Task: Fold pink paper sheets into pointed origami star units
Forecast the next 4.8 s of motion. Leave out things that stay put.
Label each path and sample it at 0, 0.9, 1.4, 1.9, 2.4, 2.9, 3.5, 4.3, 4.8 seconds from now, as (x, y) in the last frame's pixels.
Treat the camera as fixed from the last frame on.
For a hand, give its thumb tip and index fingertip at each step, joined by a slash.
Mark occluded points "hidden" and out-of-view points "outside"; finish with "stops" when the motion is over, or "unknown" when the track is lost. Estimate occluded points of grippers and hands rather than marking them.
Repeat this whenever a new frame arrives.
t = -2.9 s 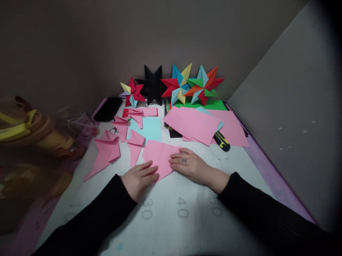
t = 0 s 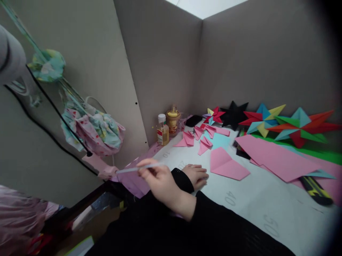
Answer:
pink origami paper sheet: (227, 165) (227, 165) (224, 157) (225, 158) (223, 158) (222, 156) stops
thin translucent white strip: (136, 169) (147, 153) hidden hidden hidden hidden hidden hidden hidden
right hand: (141, 168)/(138, 167) (172, 155)/(169, 154) (233, 174)/(225, 165) (237, 167)/(229, 166) (241, 162)/(236, 163) (234, 157)/(235, 161) (229, 155)/(231, 158) (228, 154)/(229, 158) (229, 153)/(229, 155)

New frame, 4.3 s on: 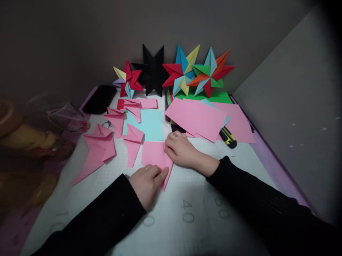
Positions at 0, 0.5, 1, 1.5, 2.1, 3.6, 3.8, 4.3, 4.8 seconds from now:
left hand: (154, 183)/(169, 169) (154, 183)/(168, 169) (157, 181)/(169, 171) (161, 184)/(170, 178) (165, 187)/(160, 187) (162, 223)/(171, 191) (165, 221)/(171, 192) (165, 219)/(169, 190) (162, 215)/(169, 186)
right hand: (165, 148)/(168, 151) (166, 148)/(166, 149) (175, 170)/(165, 167) (175, 172)/(164, 166) (175, 171)/(164, 167) (176, 171)/(164, 166) (176, 171)/(165, 166) (174, 175)/(167, 176) (172, 173)/(165, 175)

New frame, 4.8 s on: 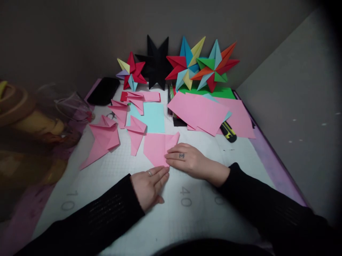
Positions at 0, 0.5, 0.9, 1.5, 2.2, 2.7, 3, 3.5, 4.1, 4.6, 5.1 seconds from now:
pink origami paper sheet: (159, 149) (159, 149) (158, 150) (160, 151) (161, 149) (160, 149) (160, 150) (160, 150) (160, 150) (164, 148) (169, 149)
left hand: (161, 200)/(169, 174) (162, 194)/(169, 174) (167, 206)/(170, 174) (173, 199)/(171, 180) (167, 201)/(166, 171) (168, 198)/(165, 171) (165, 199)/(164, 172) (163, 201)/(163, 178) (139, 159)/(139, 138) (145, 157)/(152, 145) (164, 160)/(165, 160)
right hand: (172, 162)/(166, 164) (171, 162)/(166, 163) (174, 167)/(165, 166) (175, 166)/(165, 164) (187, 147)/(172, 144) (185, 164)/(167, 155) (178, 171)/(164, 157) (179, 148)/(175, 133) (178, 180)/(167, 165) (180, 181)/(168, 166) (187, 174)/(175, 166)

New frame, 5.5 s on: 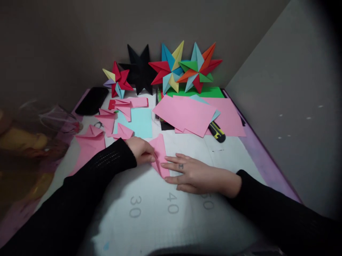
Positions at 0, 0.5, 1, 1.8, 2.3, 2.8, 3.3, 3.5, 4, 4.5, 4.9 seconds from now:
left hand: (154, 158)/(154, 160) (157, 155)/(150, 156) (157, 155)/(150, 156) (155, 152)/(150, 154) (155, 152)/(151, 154) (155, 150)/(153, 150) (164, 187)/(168, 169) (163, 186)/(169, 168) (161, 186)/(168, 168) (150, 174)/(154, 156) (151, 172)/(142, 144)
right hand: (179, 188)/(166, 182) (178, 181)/(167, 179) (178, 186)/(165, 173) (178, 190)/(165, 182) (176, 191)/(165, 185) (175, 195)/(167, 185) (180, 185)/(171, 184) (180, 179)/(172, 180) (176, 186)/(169, 183) (176, 187)/(167, 185) (174, 189)/(165, 182)

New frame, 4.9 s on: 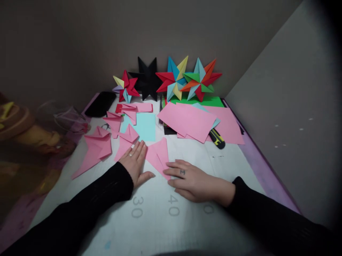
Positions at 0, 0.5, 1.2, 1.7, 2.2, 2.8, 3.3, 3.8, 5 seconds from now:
pink origami paper sheet: (158, 156) (157, 154) (159, 153) (159, 152) (156, 149) (156, 153) (158, 153) (158, 152) (154, 149)
left hand: (153, 174)/(146, 147) (158, 181)/(157, 159) (154, 148)/(155, 148) (152, 148)/(154, 147) (159, 169)/(163, 156) (148, 169)/(145, 148) (157, 181)/(159, 160) (160, 180)/(161, 158) (146, 166)/(148, 157)
right hand: (176, 191)/(167, 184) (171, 201)/(159, 170) (172, 205)/(160, 171) (172, 205)/(157, 170) (170, 207)/(156, 170) (170, 207)/(156, 170) (172, 189)/(162, 168) (177, 195)/(165, 181) (168, 161)/(161, 157)

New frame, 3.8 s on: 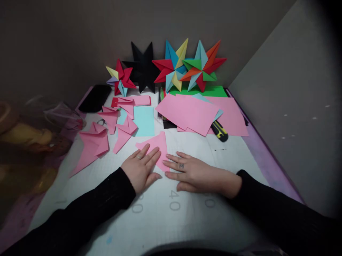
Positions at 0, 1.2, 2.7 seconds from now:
pink origami paper sheet: (157, 147) (152, 145) (142, 156)
left hand: (160, 175)/(160, 153) (144, 162)/(146, 153) (157, 167)/(158, 171)
right hand: (177, 190)/(164, 176) (167, 156)/(160, 152) (154, 171)/(160, 180)

